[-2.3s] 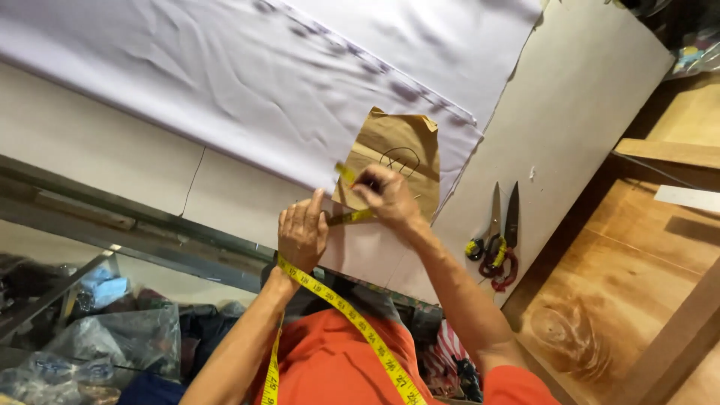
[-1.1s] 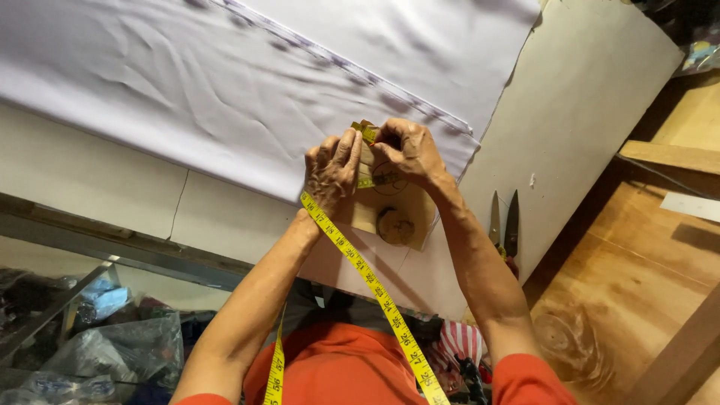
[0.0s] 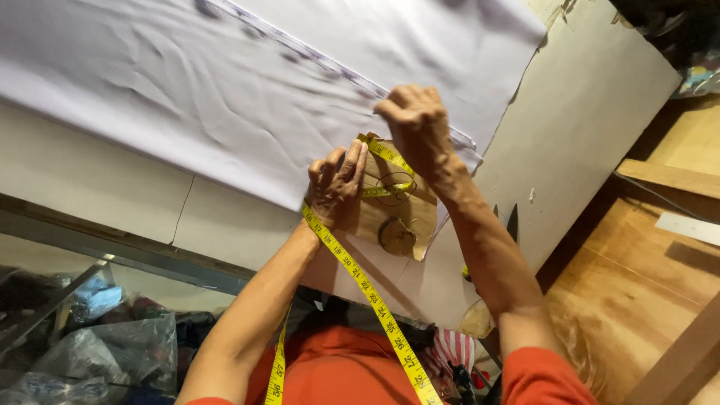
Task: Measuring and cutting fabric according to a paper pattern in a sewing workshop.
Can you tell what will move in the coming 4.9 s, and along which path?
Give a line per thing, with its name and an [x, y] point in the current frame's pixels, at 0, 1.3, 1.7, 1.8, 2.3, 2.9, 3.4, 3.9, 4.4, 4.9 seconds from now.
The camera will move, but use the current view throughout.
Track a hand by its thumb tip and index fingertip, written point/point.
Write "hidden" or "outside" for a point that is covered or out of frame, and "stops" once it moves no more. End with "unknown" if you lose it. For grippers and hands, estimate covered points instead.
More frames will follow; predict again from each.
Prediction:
metal L-square ruler: [689, 227] [689, 227] outside outside outside [449, 249] [321, 164] [326, 160] [320, 157] [319, 155]
yellow tape measure: [351, 266] hidden hidden hidden hidden outside stops
right hand: [380, 113]/[382, 121] [705, 309]/outside outside outside outside [377, 362]/[363, 364] [253, 323]/[265, 325] [253, 307]/[264, 314] [248, 304]/[266, 309] [245, 302]/[262, 308]

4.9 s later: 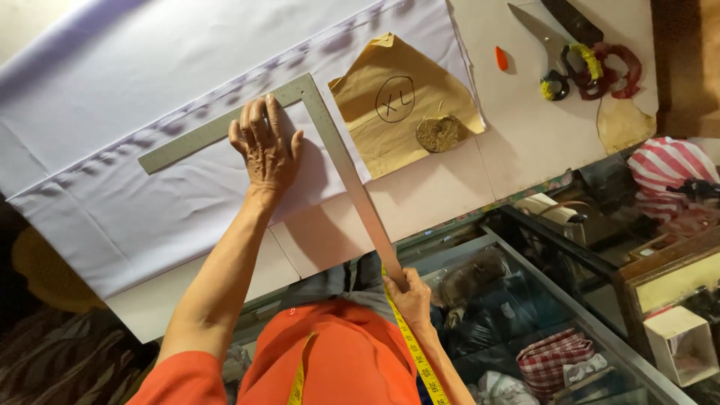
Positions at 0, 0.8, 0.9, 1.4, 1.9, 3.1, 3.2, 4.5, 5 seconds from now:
metal L-square ruler: [330, 133] [331, 131] [332, 132] [334, 130] [333, 133] [323, 117] stops
left hand: [303, 132]/[271, 98] [329, 138]/[303, 92] [330, 141]/[304, 93] [333, 141]/[305, 92] [332, 141]/[305, 93] [329, 129]/[295, 80] stops
right hand: [384, 279]/[400, 274] [383, 278]/[398, 276] [384, 278]/[399, 275] [385, 277]/[399, 275] [385, 278]/[399, 275] [388, 267]/[404, 261] stops

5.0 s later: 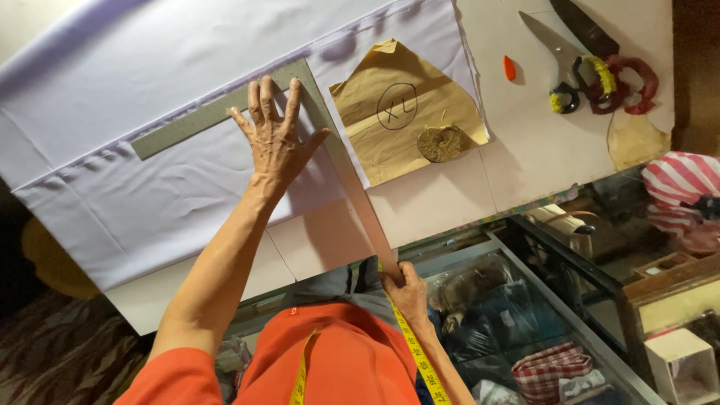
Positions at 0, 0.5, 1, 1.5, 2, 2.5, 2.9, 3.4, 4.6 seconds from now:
metal L-square ruler: [323, 120] [325, 121] [321, 121] [326, 119] [328, 116] [327, 116] [325, 116] [326, 119] outside
orange tailor's chalk: [510, 69] [510, 69] [510, 69] [513, 60] [313, 69] [307, 60] hidden hidden [633, 361]
left hand: [325, 132]/[297, 81] [329, 134]/[298, 81] [325, 135]/[299, 80] [324, 135]/[295, 78] [324, 131]/[292, 77] [322, 132]/[293, 78] [321, 131]/[291, 77] [324, 135]/[291, 78] [257, 224]/[237, 195]
right hand: [380, 277]/[396, 271] [384, 277]/[397, 278] [453, 216]/[457, 218] [511, 63]/[516, 63] [317, 75]/[317, 72] [309, 63]/[310, 63] [335, 122]/[336, 122] [394, 264]/[393, 266] [643, 368]/[630, 357]

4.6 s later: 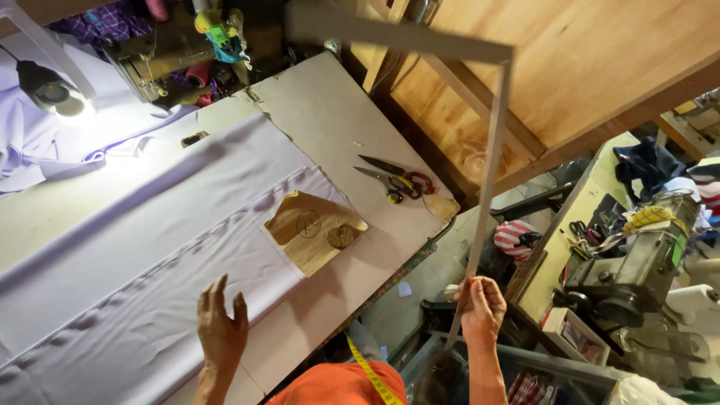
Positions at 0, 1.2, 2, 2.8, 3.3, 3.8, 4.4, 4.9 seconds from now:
metal L-square ruler: [498, 118] [438, 24] [416, 100] stops
orange tailor's chalk: [470, 280] hidden [495, 75] hidden hidden hidden hidden [514, 266]
yellow-and-black-handled scissors: [388, 182] [388, 182] [388, 182] [388, 182] [388, 182] [382, 180] [404, 218] [390, 248]
left hand: [239, 294]/[225, 275] [322, 248]/[312, 234] [323, 258]/[314, 245] [312, 270]/[305, 258] [316, 234]/[313, 223] [305, 213]/[293, 195] [317, 208]/[292, 195] [315, 203]/[292, 194]
right hand: [477, 282]/[470, 281] [463, 48]/[459, 48] [494, 85]/[492, 82] [540, 289]/[540, 288] [490, 225]/[489, 221] [398, 195]/[392, 180] [414, 230]/[405, 217] [398, 261]/[388, 251]

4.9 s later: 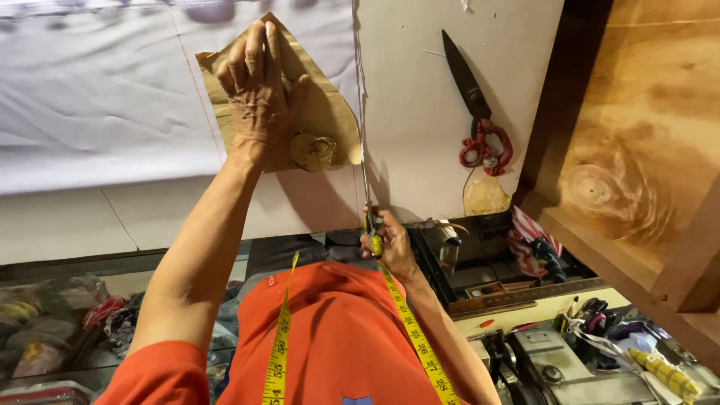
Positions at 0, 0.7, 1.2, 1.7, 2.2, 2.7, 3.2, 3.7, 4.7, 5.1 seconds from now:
yellow-and-black-handled scissors: [369, 210] [366, 203] [367, 200] [366, 194] [367, 188] [371, 181] [375, 171] [378, 156] [363, 128] [360, 119]
left hand: [306, 71]/[270, 27] [306, 69]/[270, 26] [308, 71]/[270, 27] [305, 70]/[270, 27] [299, 68]/[268, 26] [297, 67]/[266, 25] [297, 70]/[266, 25] [294, 68]/[266, 23] [278, 57]/[259, 13] [279, 56]/[260, 12]
right hand: [361, 239]/[365, 211] [357, 230]/[371, 202] [356, 227]/[363, 199] [353, 220]/[362, 191] [356, 216]/[365, 186] [360, 209]/[369, 180] [369, 203]/[380, 170] [380, 193]/[383, 156] [366, 168]/[370, 136] [363, 158]/[366, 124]

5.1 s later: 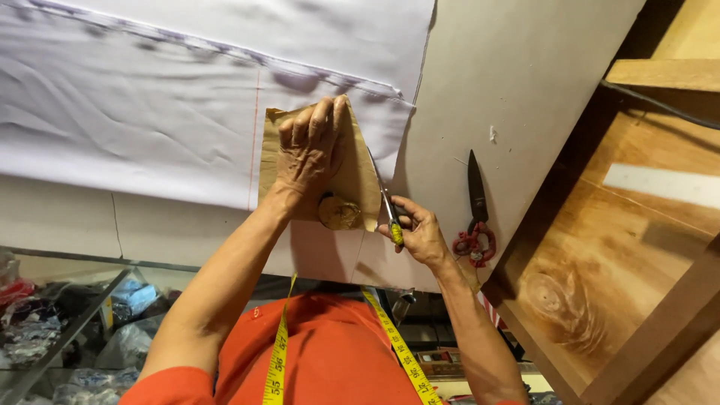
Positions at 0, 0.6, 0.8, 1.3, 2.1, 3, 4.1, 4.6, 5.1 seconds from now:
yellow-and-black-handled scissors: [385, 196] [380, 184] [378, 178] [372, 169] [366, 158] [354, 147] [362, 143] stops
right hand: [380, 231]/[388, 200] [375, 220]/[382, 191] [372, 214]/[379, 184] [365, 206]/[375, 176] [358, 190]/[368, 164] [341, 179]/[358, 155] [360, 176]/[367, 153] [354, 177]/[361, 154] [362, 178]/[366, 154]

